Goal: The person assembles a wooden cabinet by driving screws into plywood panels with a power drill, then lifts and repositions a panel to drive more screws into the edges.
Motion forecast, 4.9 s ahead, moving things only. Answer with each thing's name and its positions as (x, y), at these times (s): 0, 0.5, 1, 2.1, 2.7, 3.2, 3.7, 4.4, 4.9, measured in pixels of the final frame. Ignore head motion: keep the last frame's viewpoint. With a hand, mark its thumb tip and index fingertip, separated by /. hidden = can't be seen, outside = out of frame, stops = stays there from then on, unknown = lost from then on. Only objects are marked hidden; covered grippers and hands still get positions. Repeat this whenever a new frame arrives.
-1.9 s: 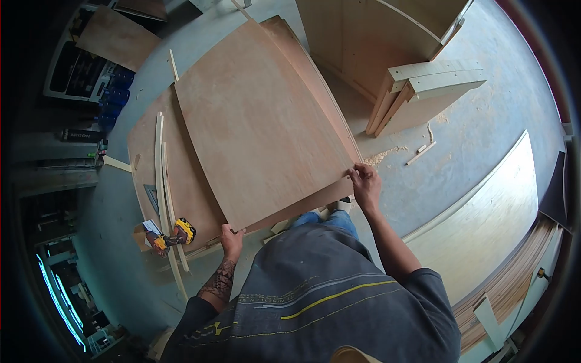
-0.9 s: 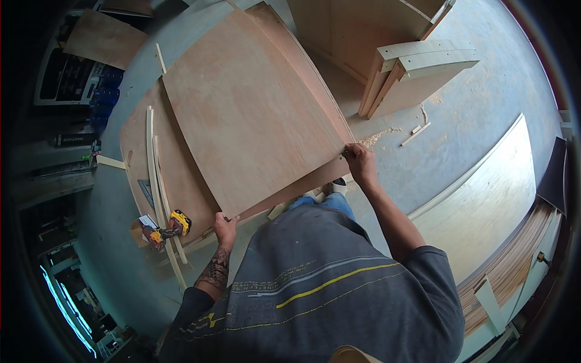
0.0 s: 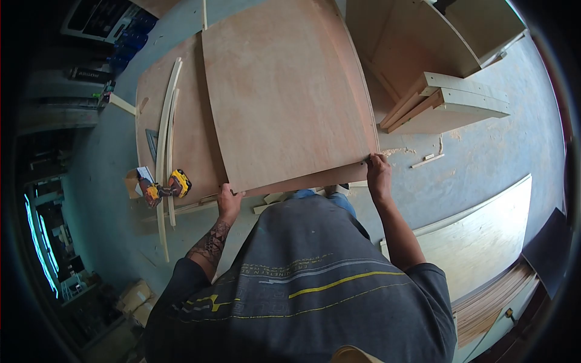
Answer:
plywood panel: (283, 98) (280, 94) (281, 92) (285, 93) (285, 93) (285, 98) (281, 93) (280, 84) (279, 82)
left hand: (242, 193)/(231, 189) (241, 193)/(233, 189) (241, 193)/(233, 189) (241, 193)/(233, 190) (242, 193)/(234, 190) (241, 193)/(235, 187) (241, 194)/(231, 188) (234, 178)/(232, 181) (234, 181)/(232, 180)
right hand: (370, 159)/(371, 156) (370, 159)/(372, 158) (371, 159)/(374, 158) (369, 159)/(373, 158) (369, 160)/(372, 159) (370, 159)/(373, 158) (366, 159)/(373, 157) (375, 146)/(377, 146) (374, 146)/(377, 148)

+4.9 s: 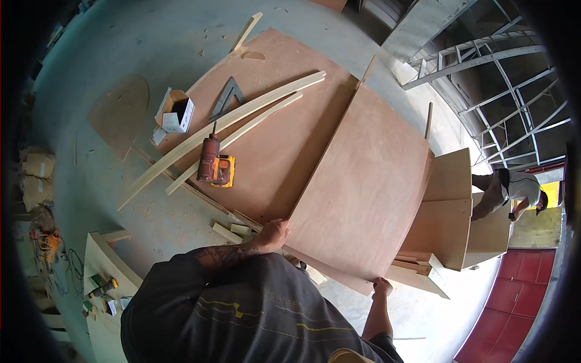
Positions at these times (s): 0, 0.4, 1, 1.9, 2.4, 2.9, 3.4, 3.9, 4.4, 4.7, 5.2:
yellow cordless drill: (215, 166) (215, 166) (215, 166) (215, 166) (215, 166) (215, 166) (215, 166) (215, 166) (216, 163) (224, 163) (260, 251)
plywood panel: (363, 184) (366, 182) (360, 183) (373, 194) (367, 192) stops
small black screws: hidden hidden hidden hidden hidden hidden hidden (218, 212) (281, 242) (282, 244) (285, 248)
left hand: (289, 230)/(286, 227) (288, 229)/(284, 224) (174, 149)/(174, 144) (194, 91)/(195, 91) (198, 93)/(199, 92) (192, 97)/(192, 96) (171, 101)/(171, 98) (212, 211)/(211, 203) (229, 178)/(217, 157) (238, 169)/(235, 166) (268, 265)/(264, 253)
right hand: (378, 275)/(377, 276) (376, 277)/(377, 277) (380, 275)/(383, 278) (360, 285)/(364, 285) (358, 278)/(359, 276) (351, 270)/(351, 268) (325, 222)/(327, 216) (278, 205)/(257, 214) (283, 231)/(274, 228) (315, 238)/(312, 233) (295, 245)/(292, 244)

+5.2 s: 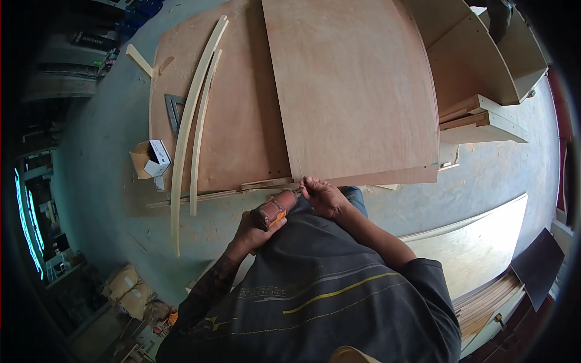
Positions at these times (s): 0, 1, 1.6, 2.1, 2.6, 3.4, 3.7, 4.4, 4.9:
yellow cordless drill: (274, 211) (277, 203) (274, 201) (278, 198) (275, 200) (316, 174) (363, 180) (402, 174) (414, 169)
small black screws: (301, 189) (297, 183) hidden hidden hidden (388, 185) (406, 177) (429, 172) (429, 172)
left hand: (285, 220)/(278, 210) (287, 213)/(278, 204) (288, 210)/(279, 201) (292, 205)/(282, 201) (293, 205)/(284, 205) (335, 193)/(333, 181) (387, 201)/(380, 186) (430, 188)/(420, 176) (441, 183)/(432, 175)
right hand: (310, 179)/(307, 180) (300, 183)/(296, 186) (308, 182)/(302, 189) (372, 132)/(374, 132) (368, 134)/(370, 136) (395, 179)/(395, 175) (412, 177)/(408, 175) (434, 165)/(430, 165) (433, 165)/(430, 166)

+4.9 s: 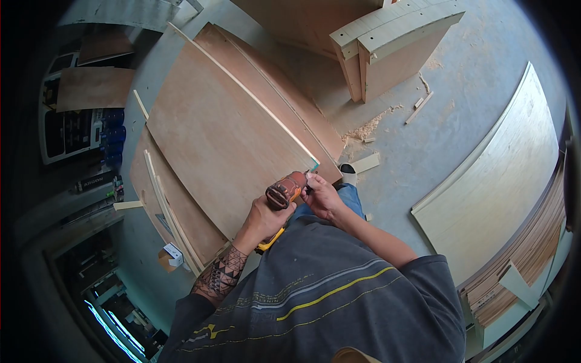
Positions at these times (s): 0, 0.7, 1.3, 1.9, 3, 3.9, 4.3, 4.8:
yellow cordless drill: (283, 196) (285, 192) (286, 191) (266, 206) (203, 211) (149, 111) (161, 69) (165, 65)
small black screws: (309, 183) hidden hidden (305, 172) (214, 170) hidden hidden hidden
left hand: (294, 205)/(286, 200) (295, 201)/(288, 195) (297, 198)/(290, 196) (279, 211)/(275, 198) (208, 213)/(212, 202) (150, 103)/(156, 99) (164, 58)/(166, 61) (170, 54)/(172, 57)
right hand: (309, 172)/(306, 176) (301, 191)/(298, 197) (309, 202)/(305, 204) (306, 173)/(305, 169) (210, 157)/(208, 159) (228, 82)/(232, 78) stops

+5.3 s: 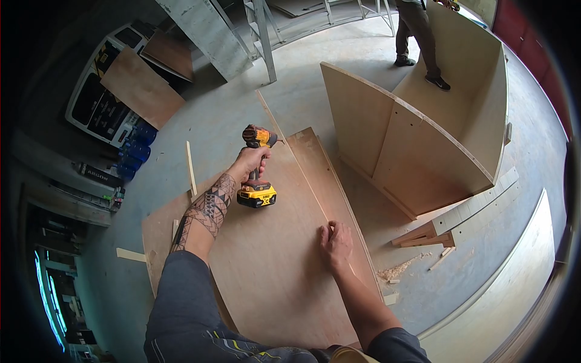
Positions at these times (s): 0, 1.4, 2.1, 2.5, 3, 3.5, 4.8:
yellow cordless drill: (257, 162) (248, 221) (222, 268) (223, 267) (221, 270) (206, 237) (257, 150)
left hand: (269, 153)/(268, 157) (261, 220)/(255, 224) (228, 268)/(226, 271) (228, 268)/(227, 272) (227, 268)/(225, 270) (218, 238)/(215, 241) (268, 148)/(263, 154)
right hand: (324, 228)/(332, 224) (327, 227)/(334, 225) (312, 160)/(314, 153) (306, 139)/(309, 141) (289, 146)/(287, 142) stops

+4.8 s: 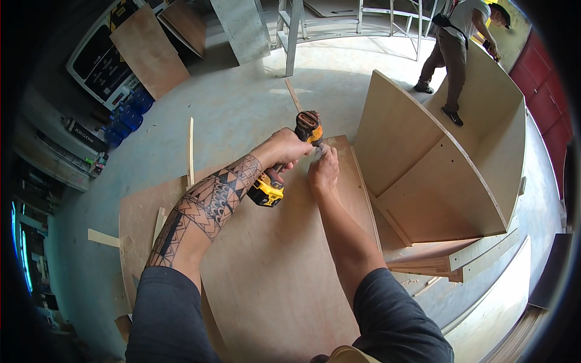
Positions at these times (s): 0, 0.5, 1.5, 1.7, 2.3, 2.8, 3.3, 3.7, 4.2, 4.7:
yellow cordless drill: (292, 150) (296, 145) (294, 149) (295, 150) (295, 159) (248, 285) (247, 289) (275, 300) (326, 274) (331, 269)
left hand: (308, 152)/(298, 157) (310, 147)/(301, 152) (307, 153)/(300, 157) (308, 153)/(301, 157) (308, 161)/(300, 168) (257, 286)/(251, 286) (259, 285)/(255, 290) (289, 298)/(284, 301) (343, 275)/(333, 280) (345, 273)/(334, 276)
right hand: (321, 151)/(320, 145) (319, 152)/(319, 147) (325, 156)/(328, 147) (325, 156)/(328, 145) (325, 154)/(328, 146) (329, 156)/(330, 147) (365, 248)/(363, 244) (356, 250)/(359, 242) (355, 253)/(364, 247) (354, 256)/(367, 245)

